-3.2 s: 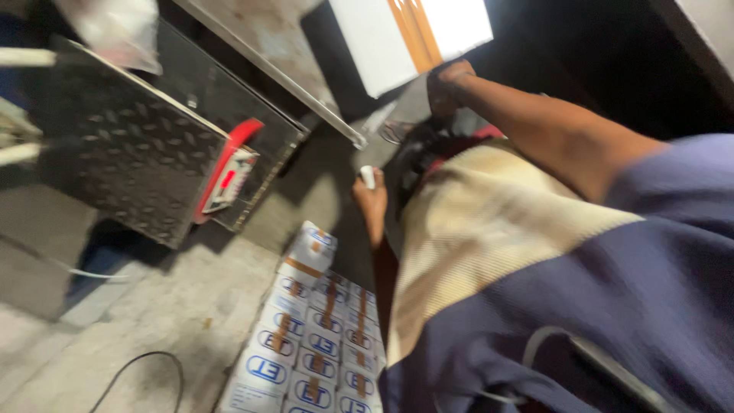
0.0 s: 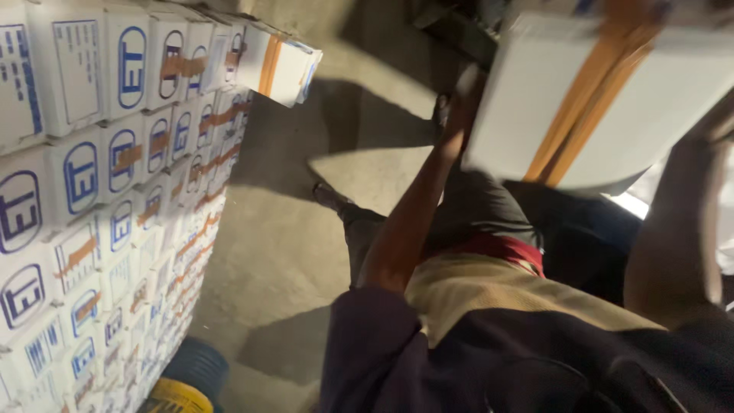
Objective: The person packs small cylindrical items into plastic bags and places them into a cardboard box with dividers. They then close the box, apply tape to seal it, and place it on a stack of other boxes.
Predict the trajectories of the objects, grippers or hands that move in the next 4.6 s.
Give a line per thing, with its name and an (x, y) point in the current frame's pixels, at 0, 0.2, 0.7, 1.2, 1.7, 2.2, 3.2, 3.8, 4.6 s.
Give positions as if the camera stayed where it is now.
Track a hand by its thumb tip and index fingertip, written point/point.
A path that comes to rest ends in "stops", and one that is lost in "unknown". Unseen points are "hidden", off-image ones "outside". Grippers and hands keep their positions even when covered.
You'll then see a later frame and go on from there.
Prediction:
white box sealed with brown tape: (596, 98) (451, 194) (312, 194) (279, 113) stops
small white cutter: hidden hidden (235, 181) (230, 226) (225, 272) hidden hidden (488, 146) (636, 146)
left hand: (482, 88)/(491, 89) (386, 174)/(397, 177) (240, 176)/(249, 175) (247, 283)/(252, 285) (233, 267)/(239, 261) (210, 257)/(218, 252) (269, 162)/(265, 148) (495, 159)/(503, 146) (644, 152)/(662, 127)
right hand: outside/(698, 29) (499, 161)/(485, 147) (324, 171)/(329, 158) (313, 228)/(321, 221) (382, 222)/(381, 219) (363, 215)/(367, 213) (405, 273)/(406, 267) (505, 250)/(502, 246) outside

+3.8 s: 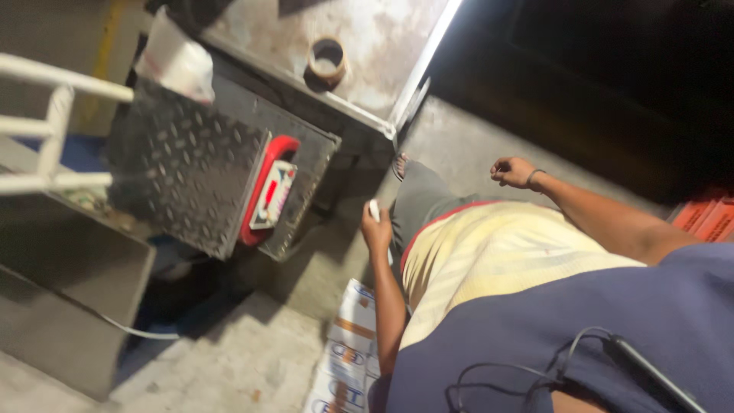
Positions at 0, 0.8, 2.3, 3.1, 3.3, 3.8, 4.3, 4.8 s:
cardboard box of bagged cylindrical parts: hidden outside outside (380, 22) (380, 2) (376, 27) (390, 16) outside
small white cutter: (374, 210) (357, 107) (443, 66) (439, 105) (402, 86) (339, 85) (354, 55) (371, 22)
left hand: (385, 203)/(376, 194) (363, 96)/(342, 92) (442, 69)/(425, 26) (431, 82)/(424, 68) (425, 92)/(373, 73) (385, 71)/(309, 91) (364, 33)/(340, 4) (370, 14)/outside
right hand: (481, 172)/(480, 171) outside outside outside outside outside (416, 49)/(391, 14) outside

